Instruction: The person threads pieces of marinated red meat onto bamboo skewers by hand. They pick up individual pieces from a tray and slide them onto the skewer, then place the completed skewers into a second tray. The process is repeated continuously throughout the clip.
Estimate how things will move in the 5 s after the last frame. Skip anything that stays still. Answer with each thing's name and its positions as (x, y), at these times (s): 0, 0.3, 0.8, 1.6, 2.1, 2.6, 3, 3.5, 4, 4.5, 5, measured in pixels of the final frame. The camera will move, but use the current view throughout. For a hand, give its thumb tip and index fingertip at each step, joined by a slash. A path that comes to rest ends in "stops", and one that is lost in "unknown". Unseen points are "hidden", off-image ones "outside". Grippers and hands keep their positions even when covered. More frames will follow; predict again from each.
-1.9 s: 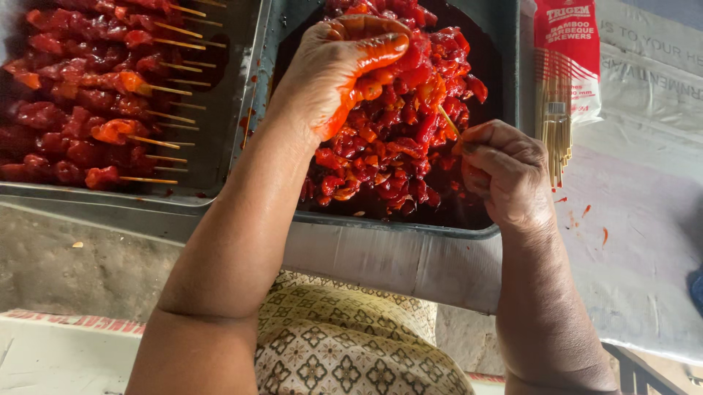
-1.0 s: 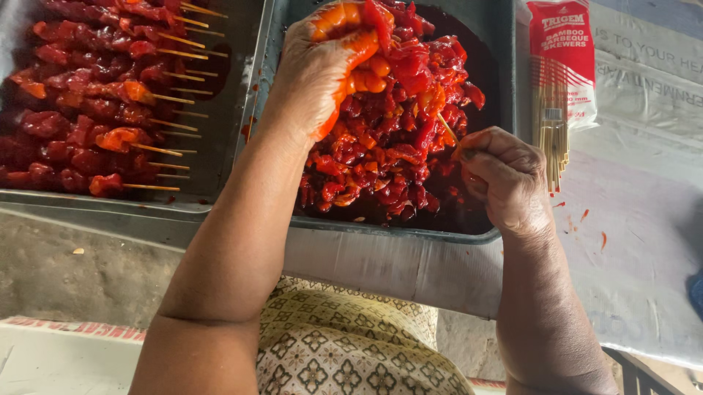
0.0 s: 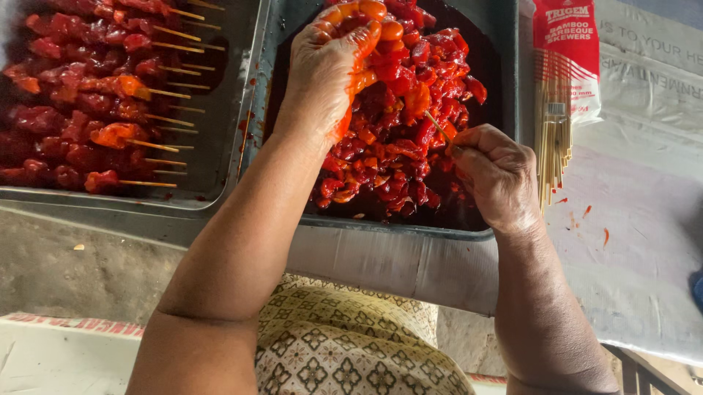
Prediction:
bamboo skewer with red meat: (418, 102) (418, 101) (417, 103) (426, 94) (417, 100) (413, 104) (411, 95) (430, 88) (425, 84) (421, 78) (513, 53)
marinated red meat piece: (384, 61) (386, 62) (389, 64) (411, 51) (403, 61) (397, 68) (393, 54) (452, 108) (444, 93) (438, 82) (510, 51)
left hand: (366, 20)/(376, 0) (366, 17)/(374, 9) (366, 16)/(381, 6) (404, 24)/(420, 13) (381, 16)/(410, 22) (379, 22)/(404, 24) (359, 31)/(392, 23) (434, 74)/(459, 81) (460, 114)/(459, 99) (435, 82)/(433, 77) (398, 124)/(403, 111)
right hand: (461, 150)/(456, 152) (458, 151)/(454, 153) (455, 150)/(449, 152) (456, 150)/(450, 141) (450, 153)/(442, 147) (446, 151)/(437, 150) (450, 149)/(445, 146) (457, 144)/(454, 139) (463, 138)/(456, 138) (462, 137)/(454, 134) (529, 108)/(525, 106)

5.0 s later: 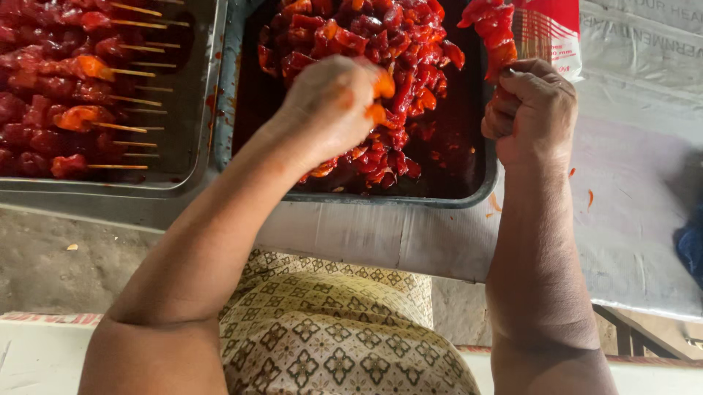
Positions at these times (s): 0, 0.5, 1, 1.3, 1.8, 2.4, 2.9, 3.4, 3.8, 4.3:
bamboo skewer with red meat: (490, 16) (488, 23) (453, 25) (415, 40) (396, 60) (394, 63) (387, 68) (384, 71) (390, 63) (385, 70)
marinated red meat piece: (487, 15) (483, 20) (455, 38) (425, 58) (410, 76) (405, 78) (393, 83) (392, 86) (395, 78) (396, 84)
orange-red marinated meat piece: hidden (379, 93) outside outside outside outside outside outside outside (334, 11)
left hand: (375, 102)/(379, 88) (379, 82)/(387, 74) outside outside outside outside outside outside outside outside
right hand: (509, 76)/(505, 74) (506, 80)/(505, 82) (483, 94)/(479, 94) (466, 107)/(459, 103) (456, 111)/(447, 111) (451, 115)/(443, 116) (437, 127)/(430, 125) (424, 132)/(418, 131) (433, 125)/(428, 123) (429, 125)/(422, 124)

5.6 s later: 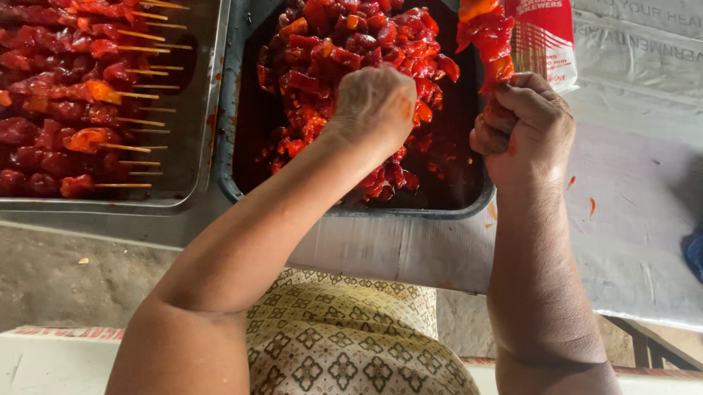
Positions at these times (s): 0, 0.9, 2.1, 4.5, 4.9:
bamboo skewer with red meat: (487, 24) (384, 72) (374, 78) (365, 75) (378, 73)
orange-red marinated meat piece: (479, 9) (378, 71) (368, 76) (359, 72) (373, 69)
marinated red meat piece: hidden (292, 6) (314, 12) (314, 10) (327, 9)
left hand: (392, 100)/(391, 106) outside (290, 8)/(298, 14) outside/(283, 19) (321, 23)/outside
right hand: (507, 91)/(515, 98) (443, 133)/(438, 130) (435, 137)/(431, 136) (428, 141)/(426, 138) (445, 134)/(441, 131)

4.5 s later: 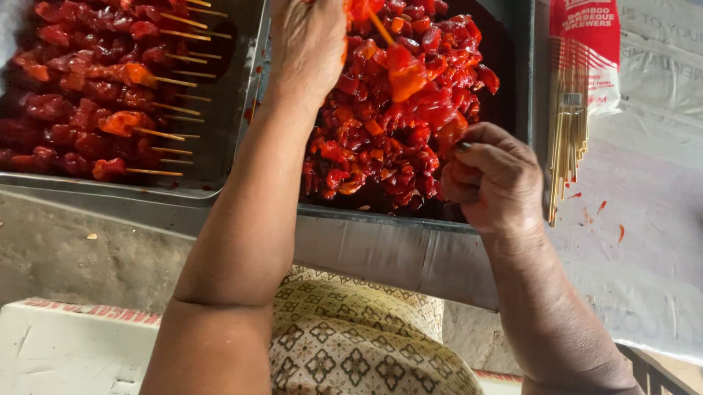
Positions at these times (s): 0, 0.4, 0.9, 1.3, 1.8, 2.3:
orange-red marinated meat piece: (405, 74) (419, 71) (415, 78) (405, 87) stops
marinated red meat piece: (362, 8) (380, 7) (331, 14) (335, 11) (351, 14) (358, 18)
left hand: outside/(330, 14) (371, 21)/outside outside outside outside outside
right hand: (467, 148)/(466, 146) (484, 143)/(481, 140) (489, 144)/(485, 139) (478, 151)/(471, 147) stops

